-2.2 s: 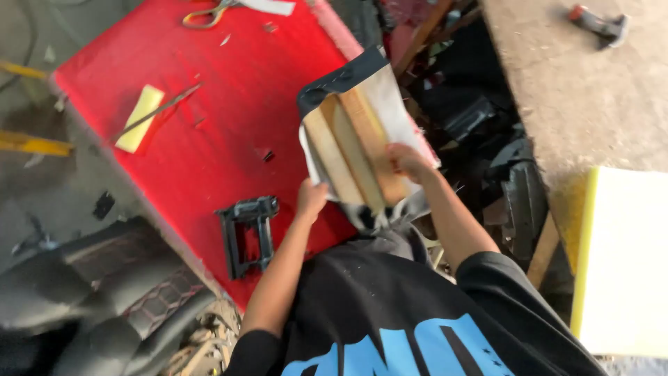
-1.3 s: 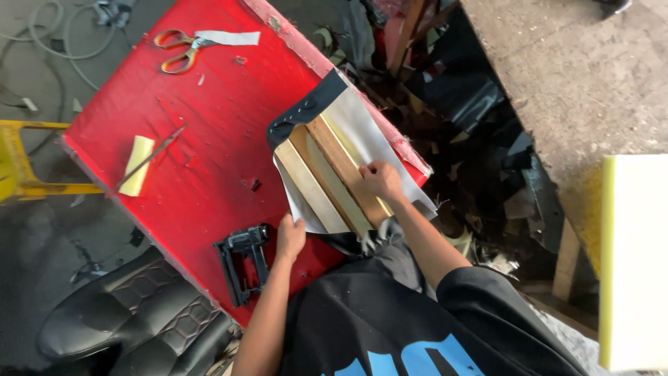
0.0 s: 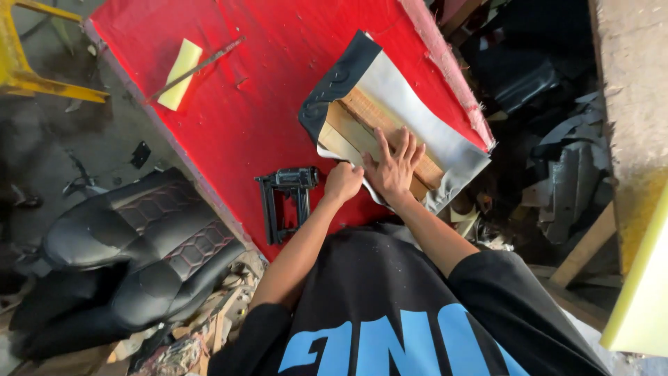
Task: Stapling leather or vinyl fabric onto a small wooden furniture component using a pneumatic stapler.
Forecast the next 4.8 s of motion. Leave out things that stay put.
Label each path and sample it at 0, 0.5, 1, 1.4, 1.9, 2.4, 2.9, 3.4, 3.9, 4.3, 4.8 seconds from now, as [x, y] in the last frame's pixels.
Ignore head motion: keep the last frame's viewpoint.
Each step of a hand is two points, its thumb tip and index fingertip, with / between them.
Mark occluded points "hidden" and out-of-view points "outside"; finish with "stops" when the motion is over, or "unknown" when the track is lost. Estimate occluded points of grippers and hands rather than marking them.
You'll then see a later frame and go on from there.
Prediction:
wooden piece covered in black vinyl: [381, 136] [381, 138] [389, 169] [388, 159] [384, 157] [379, 160] [376, 160] [374, 163] [376, 152] [371, 161] [370, 160]
left hand: [362, 170]/[356, 180] [366, 163]/[356, 178] [389, 153]/[380, 148] [381, 151]/[375, 144] [385, 143]/[377, 144] [382, 138]/[371, 140] [380, 149]/[375, 150] [379, 131]/[375, 134] [310, 215]/[289, 210] [314, 212]/[279, 200] [310, 225]/[287, 209]
right hand: [364, 156]/[378, 129] [372, 177]/[378, 179] [400, 174]/[403, 170] [388, 157]/[392, 173] [385, 156]/[389, 173] [380, 169]/[385, 178] [383, 162]/[387, 173] [381, 163]/[388, 171] [388, 156]/[384, 151] [381, 161]/[380, 152] [379, 164]/[381, 179]

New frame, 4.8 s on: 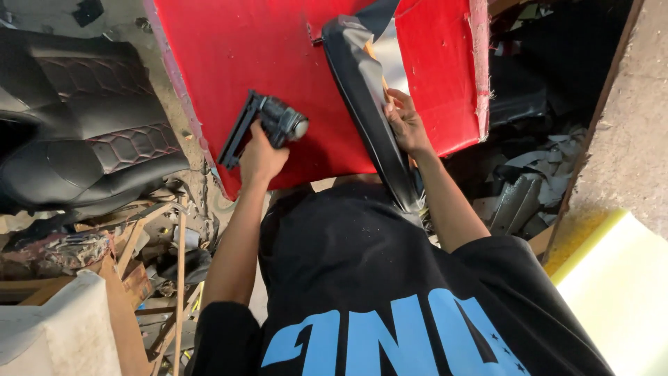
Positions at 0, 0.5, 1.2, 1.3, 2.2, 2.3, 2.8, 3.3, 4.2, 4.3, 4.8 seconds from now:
wooden piece covered in black vinyl: [374, 99] [364, 109] [364, 110] [364, 110] [365, 107] [366, 110] [371, 117] [403, 148] [391, 157] [438, 212] [409, 193]
black pneumatic stapler: [266, 125] [280, 188] [321, 171] [325, 180] [257, 146] [256, 143] [244, 140] stops
left hand: [282, 150]/[261, 123] [289, 208]/[274, 198] [318, 200]/[313, 175] [320, 205]/[317, 184] [283, 164]/[258, 139] [284, 162]/[258, 136] [348, 164]/[320, 133] [315, 119]/[345, 123] [335, 161]/[316, 98] [339, 153]/[323, 70] [329, 75]/[340, 27]
right hand: [383, 106]/[376, 125] [339, 129]/[345, 133] [333, 128]/[346, 136] [332, 128]/[346, 136] [380, 143]/[410, 118] [429, 140]/[467, 128] [421, 175]/[424, 172] [406, 220]/[416, 193] [354, 160]/[355, 70] [360, 171]/[397, 95] [389, 99]/outside

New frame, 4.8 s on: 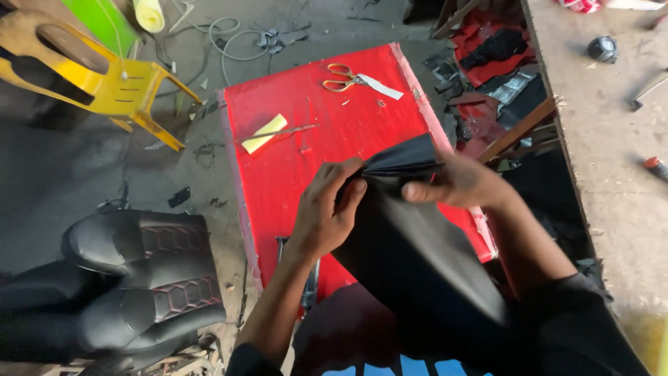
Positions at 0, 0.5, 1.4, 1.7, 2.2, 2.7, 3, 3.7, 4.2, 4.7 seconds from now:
wooden piece covered in black vinyl: [423, 251] [415, 249] [402, 243] [403, 252] [402, 264] [399, 264] [405, 264] [420, 250] [422, 259] [424, 261]
black pneumatic stapler: [297, 272] [297, 272] [297, 272] [297, 272] [297, 272] [297, 272] [299, 257] [320, 246] [336, 227] [335, 223]
left hand: [362, 181]/[366, 161] [356, 181]/[360, 170] [338, 170]/[348, 170] [344, 170]/[350, 177] [344, 181]/[340, 188] [335, 179]/[340, 188] [322, 234]/[302, 232] [318, 264]/[315, 257] [331, 245]/[322, 251] [326, 243]/[319, 249]
right hand: [397, 195]/[391, 149] [379, 182]/[372, 157] [367, 150]/[387, 172] [369, 155]/[397, 178] [362, 178]/[372, 204] [357, 233]/[345, 220] [361, 193]/[363, 213] [355, 211]/[366, 215] stops

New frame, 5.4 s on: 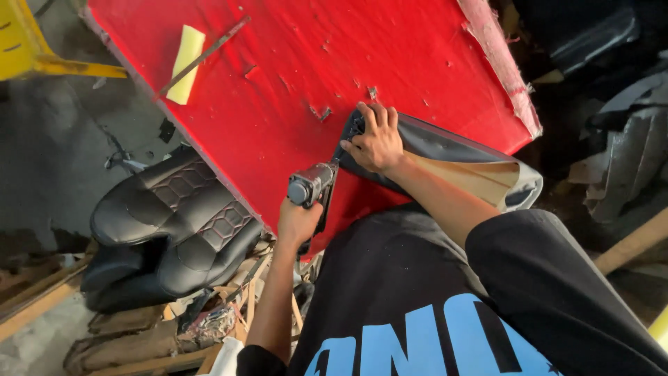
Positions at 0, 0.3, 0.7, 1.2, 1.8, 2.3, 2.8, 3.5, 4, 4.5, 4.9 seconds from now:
wooden piece covered in black vinyl: [440, 165] [439, 163] [438, 160] [439, 173] [471, 193] [455, 177] [484, 173] [478, 253] [462, 263] [474, 264] [493, 262]
black pneumatic stapler: [313, 190] [325, 189] [324, 189] [294, 175] [301, 178] stops
left hand: [317, 206]/[314, 194] [330, 202]/[319, 202] [330, 205]/[314, 205] [325, 171]/[314, 156] [356, 160]/[340, 139] [359, 172]/[343, 159] [354, 175]/[352, 164] [449, 252]/[447, 179] [465, 259]/[486, 178] [499, 225]/[495, 217] [528, 208]/[518, 202]
right hand: [341, 145]/[357, 144] [340, 146]/[357, 143] [340, 146]/[356, 142] [557, 160]/[574, 157] [585, 218]/[573, 208] [542, 172]/[553, 152] [601, 229]/[625, 183] [521, 265]/[542, 239] [513, 267]/[519, 259] [534, 260]/[535, 251] [552, 261]/[577, 256]

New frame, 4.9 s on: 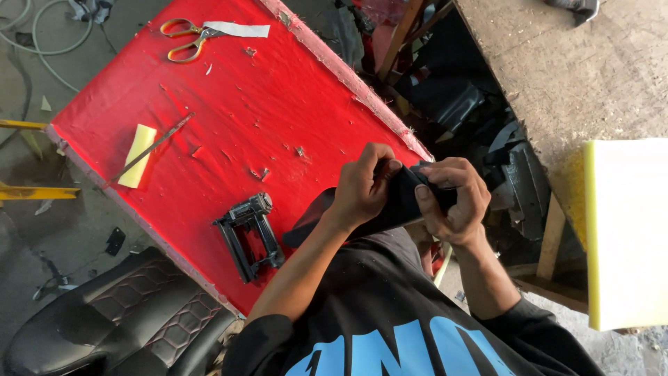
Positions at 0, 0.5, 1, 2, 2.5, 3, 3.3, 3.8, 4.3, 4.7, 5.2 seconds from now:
wooden piece covered in black vinyl: [388, 207] [393, 187] [374, 186] [375, 185] [378, 187] [382, 190] [380, 201] [380, 202] [397, 220] [332, 164] [313, 164]
black pneumatic stapler: [248, 234] [248, 234] [248, 234] [248, 234] [248, 234] [248, 234] [248, 234] [248, 234] [245, 221] [250, 239] [331, 272]
left hand: [397, 161]/[392, 161] [396, 146]/[387, 142] [384, 147]/[378, 146] [382, 148]/[382, 152] [389, 148]/[383, 160] [402, 149]/[395, 167] [405, 153]/[396, 174] [374, 167]/[367, 166] [276, 222]/[235, 225] [272, 256]/[263, 257] [335, 290]/[328, 279]
right hand: [417, 183]/[431, 176] [425, 158]/[429, 145] [400, 152]/[400, 142] [402, 155]/[401, 156] [399, 151]/[406, 153] [403, 158]/[409, 162] [408, 168]/[409, 163] [415, 173]/[405, 160] [479, 211]/[476, 180] [370, 219]/[411, 182] [356, 227]/[381, 199]

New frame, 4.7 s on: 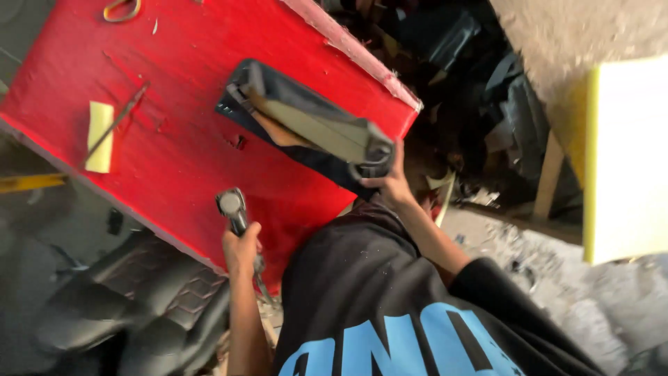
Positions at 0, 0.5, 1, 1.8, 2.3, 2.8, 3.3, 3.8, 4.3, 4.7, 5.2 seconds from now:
wooden piece covered in black vinyl: [308, 125] [288, 127] [285, 129] [290, 133] [284, 131] [293, 153] [291, 148] [288, 140] [282, 139] [305, 128] [340, 117]
black pneumatic stapler: [235, 212] [322, 236] [341, 227] [308, 236] [245, 214] stops
left hand: [259, 228]/[251, 229] [326, 255]/[317, 245] [346, 234]/[339, 236] [320, 250]/[302, 245] [278, 135]/[265, 158] [291, 183]/[301, 195] [284, 194]/[292, 209] [290, 158]/[299, 175] [287, 153]/[293, 163] [217, 181]/[211, 181] [256, 221]/[237, 223]
right hand: [354, 181]/[396, 136] [342, 189]/[366, 157] [344, 185]/[366, 157] [348, 181]/[375, 145] [307, 156]/[314, 120] [280, 155]/[291, 119] [276, 152]/[290, 112] [292, 136]/[296, 114] [315, 175]/[313, 158] [316, 122]/[320, 132] [361, 117]/[360, 116]

